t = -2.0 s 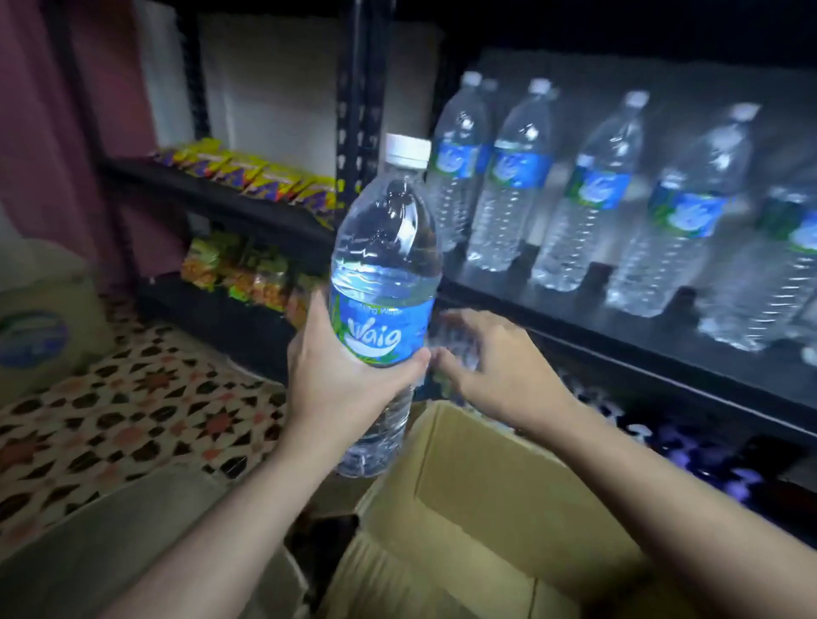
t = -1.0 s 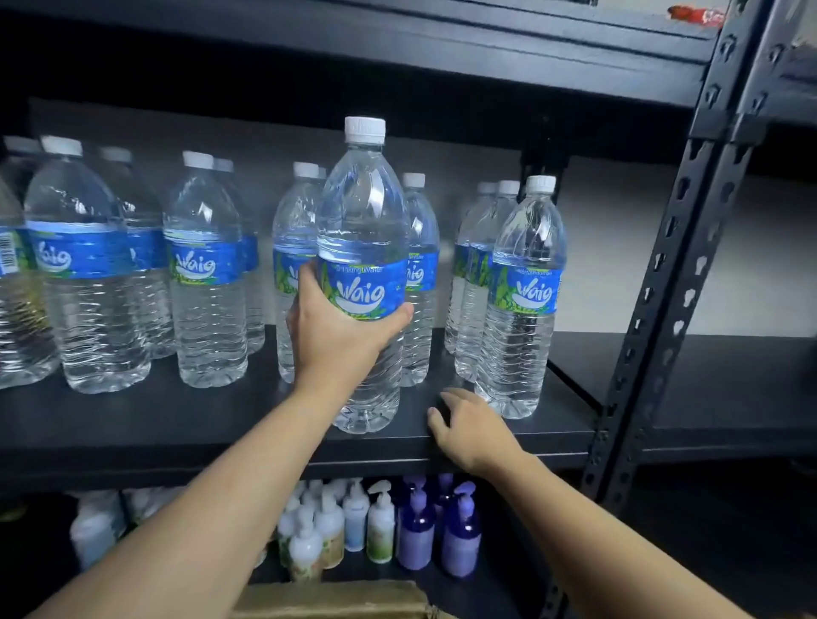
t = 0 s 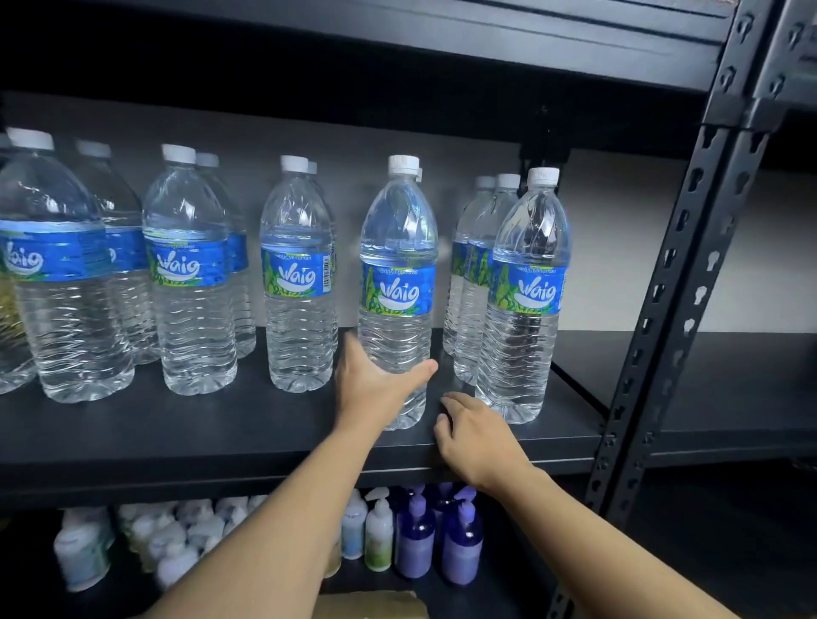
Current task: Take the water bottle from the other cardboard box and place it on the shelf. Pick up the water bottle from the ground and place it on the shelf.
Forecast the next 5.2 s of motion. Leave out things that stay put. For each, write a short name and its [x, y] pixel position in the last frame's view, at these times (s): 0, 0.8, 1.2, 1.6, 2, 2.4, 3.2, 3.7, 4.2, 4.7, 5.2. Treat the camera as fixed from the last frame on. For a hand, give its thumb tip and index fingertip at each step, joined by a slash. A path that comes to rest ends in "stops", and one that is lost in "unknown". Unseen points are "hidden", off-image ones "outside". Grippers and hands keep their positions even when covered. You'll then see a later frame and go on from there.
left hand: [436, 362]/[377, 333] [443, 375]/[383, 344] [441, 374]/[382, 350] [428, 402]/[367, 361] [380, 506]/[362, 457] outside outside outside outside outside outside
right hand: [444, 407]/[441, 406] [442, 408]/[441, 406] [443, 411]/[443, 412] [447, 416]/[446, 425] [508, 528]/[489, 478] outside outside outside outside outside outside

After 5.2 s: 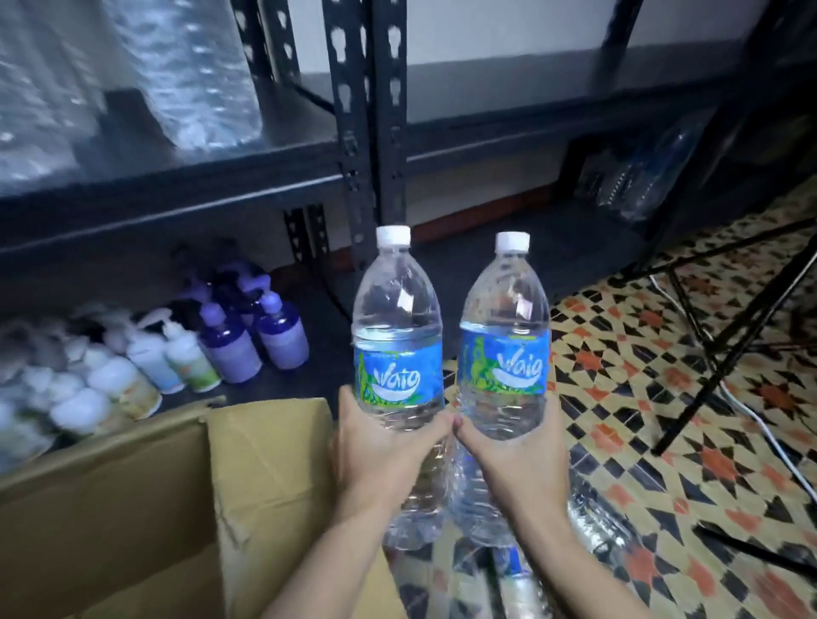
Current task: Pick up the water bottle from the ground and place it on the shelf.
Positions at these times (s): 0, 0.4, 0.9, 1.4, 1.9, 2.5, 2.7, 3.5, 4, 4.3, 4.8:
clear water bottle with blue label: [401, 387] [185, 245] hidden hidden hidden hidden hidden hidden hidden hidden outside
clear water bottle with blue label: [503, 385] [421, 97] hidden hidden hidden outside outside outside outside stops
left hand: [461, 417]/[389, 391] [340, 300]/[245, 261] unknown
right hand: [448, 418]/[509, 388] [332, 328]/[489, 165] unknown

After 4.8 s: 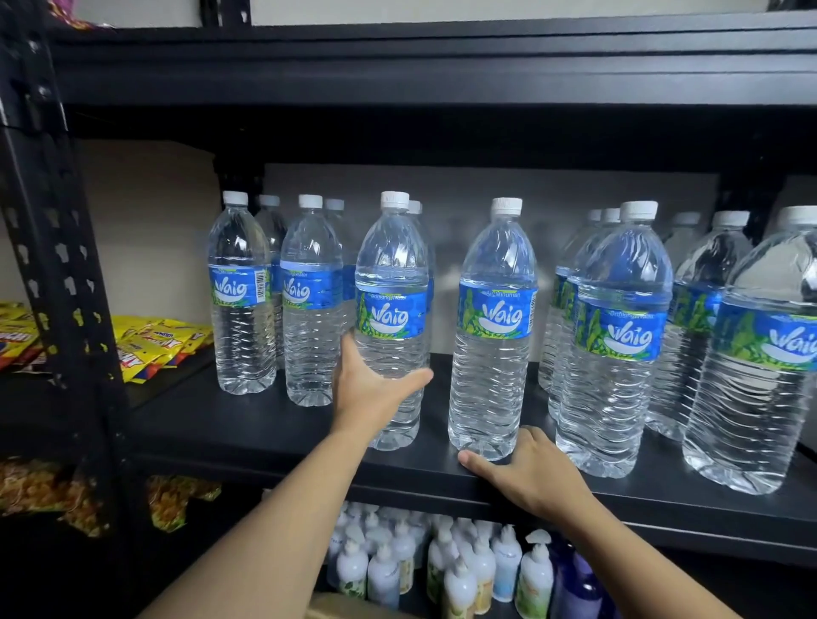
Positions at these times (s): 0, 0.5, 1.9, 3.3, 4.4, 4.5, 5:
left hand: [433, 371]/[361, 331] [431, 384]/[365, 353] outside outside outside outside outside
right hand: [461, 450]/[501, 440] [461, 450]/[501, 438] outside outside outside outside outside

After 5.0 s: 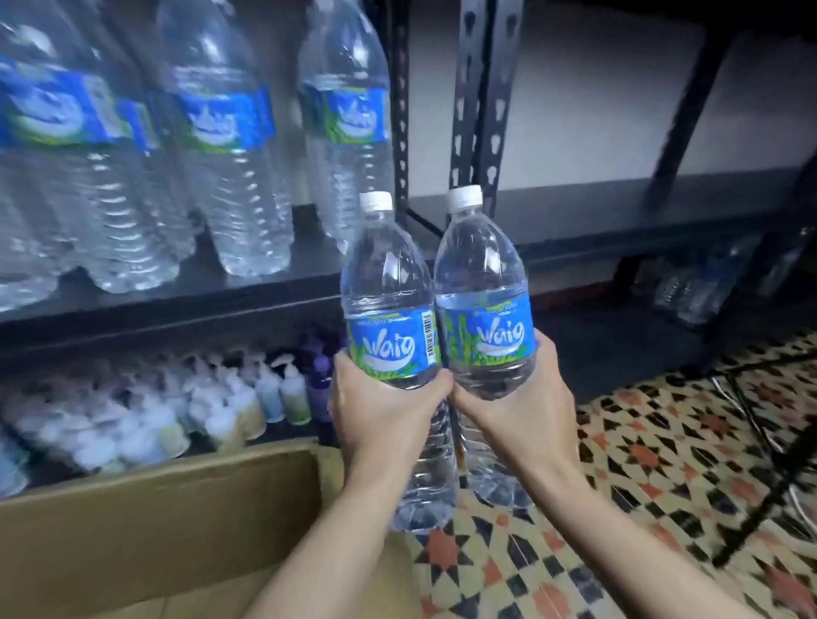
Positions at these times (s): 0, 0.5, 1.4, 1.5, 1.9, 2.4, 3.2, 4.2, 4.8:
clear water bottle with blue label: [397, 361] hidden hidden hidden hidden hidden outside outside outside
clear water bottle with blue label: [489, 347] outside outside outside outside outside outside outside outside
left hand: [450, 370]/[381, 356] outside outside outside outside outside outside outside outside
right hand: [441, 382]/[507, 327] outside outside outside outside outside outside outside outside

